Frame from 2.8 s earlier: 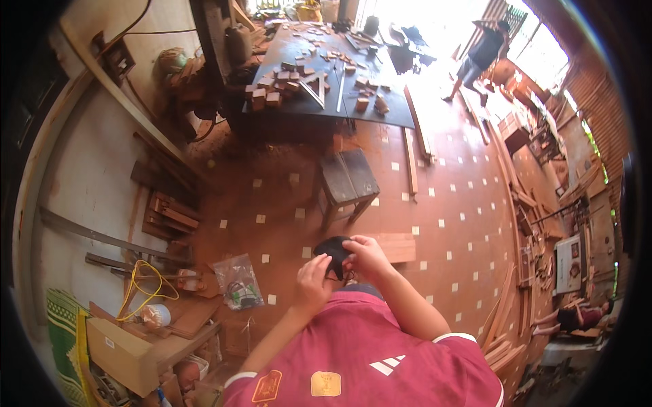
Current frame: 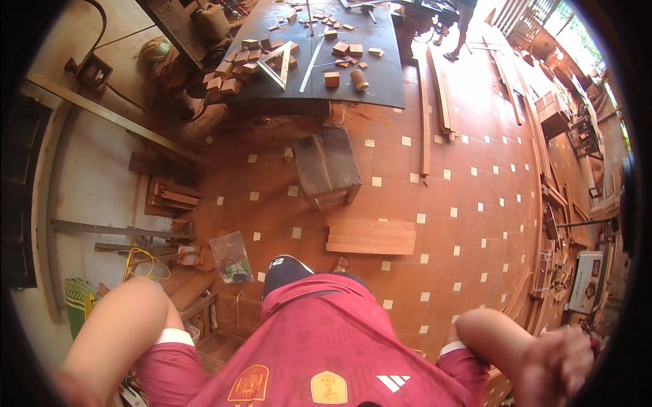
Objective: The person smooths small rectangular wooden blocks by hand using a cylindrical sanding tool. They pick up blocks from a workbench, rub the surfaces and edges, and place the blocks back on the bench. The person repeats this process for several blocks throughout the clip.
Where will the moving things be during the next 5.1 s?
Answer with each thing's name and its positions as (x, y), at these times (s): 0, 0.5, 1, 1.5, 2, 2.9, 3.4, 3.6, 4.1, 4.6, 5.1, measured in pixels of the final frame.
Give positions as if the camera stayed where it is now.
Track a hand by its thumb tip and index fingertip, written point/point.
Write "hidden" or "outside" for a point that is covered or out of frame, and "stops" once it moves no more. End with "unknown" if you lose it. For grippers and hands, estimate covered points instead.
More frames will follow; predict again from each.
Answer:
cylindrical sanding tool: (359, 79) (359, 79) (359, 79) (359, 79) (377, 71) (354, 68) (359, 70) (384, 83) (385, 87) (385, 83) (360, 78)
light orange wooden block: (331, 79) (331, 79) (331, 79) (331, 79) (345, 83) (342, 81) (346, 81) (348, 78) (334, 69) (345, 83) (345, 86)
right hand: (553, 375)/(563, 365) (368, 240)/(379, 238) (354, 163)/(364, 166) (379, 102)/(395, 90) (374, 91)/(386, 77) (353, 80)/(355, 63) (359, 84)/(362, 67) (383, 97)/(394, 86) (383, 103)/(394, 93) (381, 98)/(394, 90) (353, 90)/(366, 80)

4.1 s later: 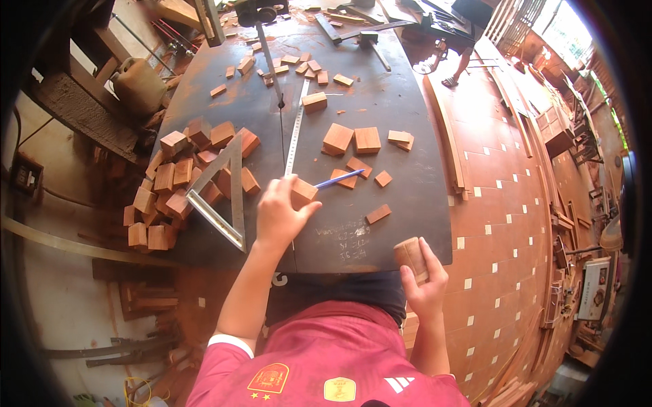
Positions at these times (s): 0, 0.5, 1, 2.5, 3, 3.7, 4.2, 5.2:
cylindrical sanding tool: (412, 259) (411, 253) (355, 227) (352, 225) (360, 242) (354, 236) (366, 238) (363, 244)
light orange wooden block: (303, 192) (329, 224) (329, 229) (333, 230) (334, 232) (333, 232) (337, 233) (337, 236)
left hand: (316, 201)/(291, 173) (333, 241)/(319, 199) (324, 247)/(321, 216) (333, 250)/(326, 218) (331, 251)/(326, 220) stops
right hand: (402, 268)/(419, 239) (399, 262)/(420, 237) (345, 240)/(366, 211) (352, 246)/(359, 204) (353, 253)/(364, 213) (347, 248)/(361, 208) (357, 250)/(375, 212) (354, 249)/(371, 215)

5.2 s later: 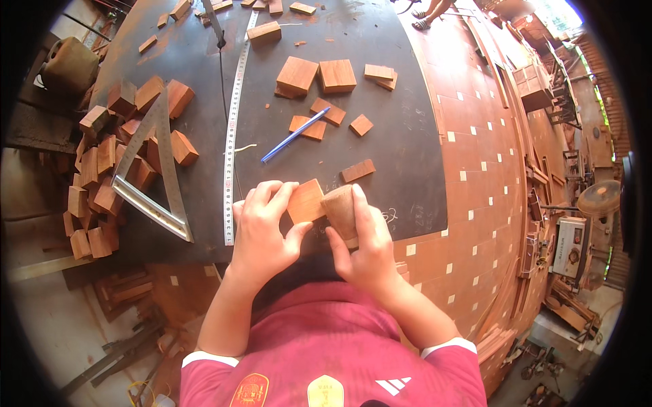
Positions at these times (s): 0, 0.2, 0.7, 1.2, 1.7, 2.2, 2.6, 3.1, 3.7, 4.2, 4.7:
cylindrical sanding tool: (342, 213) (333, 179) (342, 201) (326, 208) (322, 201) (330, 220) (333, 218) (336, 223) (371, 210) (359, 214) (356, 227)
light orange wooden block: (306, 202) (299, 192) (299, 202) (296, 207) (295, 209) (298, 207) (298, 206) (298, 208) (307, 211) (322, 204) (329, 208)
left hand: (304, 224)/(295, 183) (306, 217)/(283, 179) (301, 228)/(295, 175) (298, 228)/(289, 188) (300, 228)/(288, 189) (299, 228)/(289, 187) (300, 226)/(287, 188) (299, 227)/(286, 189) (321, 240)/(290, 186) (324, 225)/(312, 191) (332, 227)/(320, 193)
right hand: (329, 218)/(350, 172) (325, 200)/(348, 151) (333, 219)/(359, 170) (313, 227)/(343, 176) (314, 219)/(340, 167) (320, 234)/(342, 184) (322, 231)/(346, 181) (324, 234)/(350, 187) (358, 227)/(385, 185) (345, 230)/(376, 182) (346, 239)/(365, 191)

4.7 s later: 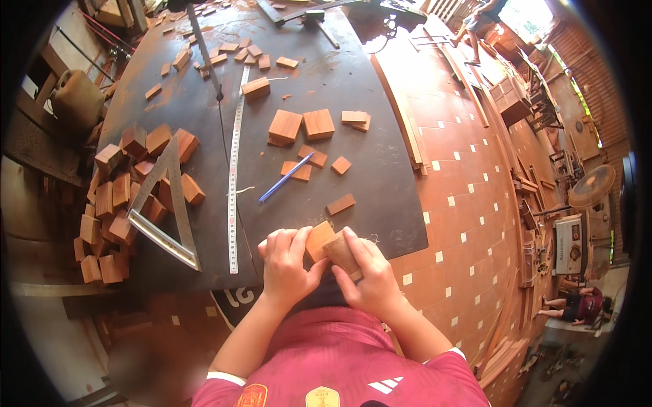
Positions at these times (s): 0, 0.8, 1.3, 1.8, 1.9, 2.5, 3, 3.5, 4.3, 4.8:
cylindrical sanding tool: (343, 254) (350, 249) (358, 258) (341, 241) (339, 235) (359, 255) (354, 237) (349, 225) (359, 242) (354, 216)
light orange wooden block: (320, 241) (318, 241) (323, 242) (318, 242) (318, 244) (324, 241) (324, 239) (325, 238) (315, 232) (344, 214)
left hand: (324, 259)/(311, 228) (320, 259)/(307, 230) (327, 260)/(312, 231) (325, 260)/(313, 228) (324, 259)/(312, 229) (328, 259)/(314, 228) (328, 260)/(314, 228) (327, 259)/(313, 226) (331, 259)/(300, 217) (342, 229)/(326, 210)
right hand: (336, 265)/(348, 223) (339, 263)/(354, 221) (347, 270)/(362, 228) (335, 258)/(349, 214) (333, 254)/(349, 210) (348, 265)/(365, 223) (347, 248)/(361, 208) (342, 238)/(356, 198) (350, 255)/(368, 214) (335, 231)/(357, 188)

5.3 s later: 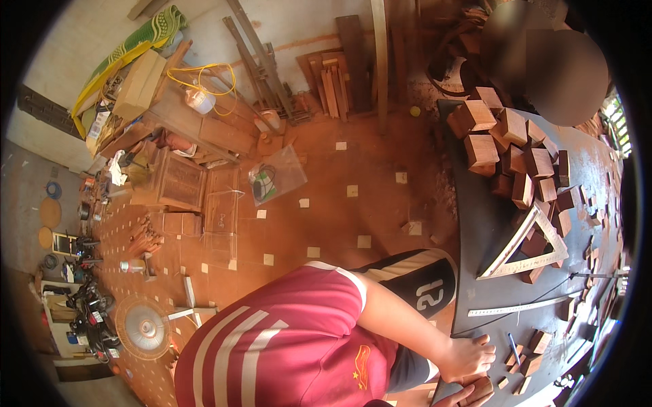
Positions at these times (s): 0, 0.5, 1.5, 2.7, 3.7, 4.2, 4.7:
cylindrical sanding tool: (477, 391) (472, 394) (455, 392) (466, 387) (478, 373) (476, 370) outside
light orange wooden block: (472, 379) (473, 378) (464, 372) (459, 349) (464, 340) (466, 338) (473, 347)
left hand: (458, 378)/(476, 365) (457, 379)/(476, 365) (450, 377)/(478, 365) (448, 362)/(478, 352) (455, 351)/(482, 346) (454, 356)/(483, 343) (462, 358)/(497, 349)
right hand: (472, 384)/(489, 391) (474, 389)/(481, 384) (448, 388)/(473, 392) (459, 379)/(481, 390) (468, 368)/(488, 378) (465, 366)/(485, 374) (432, 401)/outside

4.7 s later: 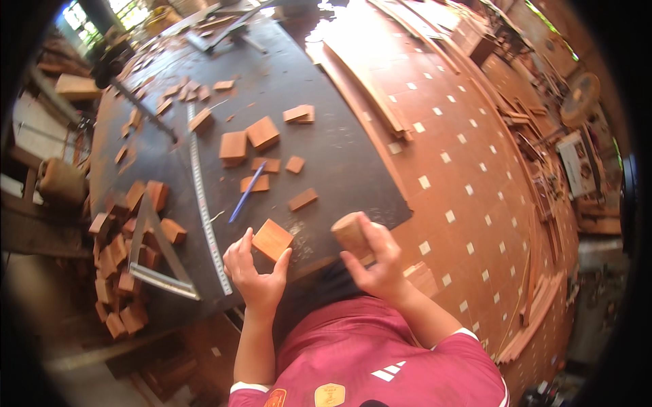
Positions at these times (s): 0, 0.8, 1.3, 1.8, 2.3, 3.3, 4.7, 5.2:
cylindrical sanding tool: (352, 236) (359, 242) (357, 245) (362, 231) (358, 216) (356, 217) (337, 233) (311, 230)
light orange wooden block: (272, 239) (249, 239) (247, 245) (244, 249) (222, 225) (207, 146) stops
brown wooden block: (101, 225) (101, 225) (101, 225) (101, 225) (101, 225) (105, 225) (291, 245) (290, 249)
left hand: (284, 252)/(249, 230) (257, 252)/(226, 223) (259, 261)/(228, 227) (252, 258)/(230, 238) (219, 234)/(203, 220) (113, 227)/(92, 222) (301, 263)/(280, 230) (306, 260)/(281, 236)
right hand: (344, 256)/(358, 213) (351, 259)/(363, 218) (350, 260)/(360, 220) (352, 246)/(366, 207) (346, 230)/(368, 196) (346, 229)/(362, 200) (331, 248)/(338, 208) (309, 247)/(313, 202)

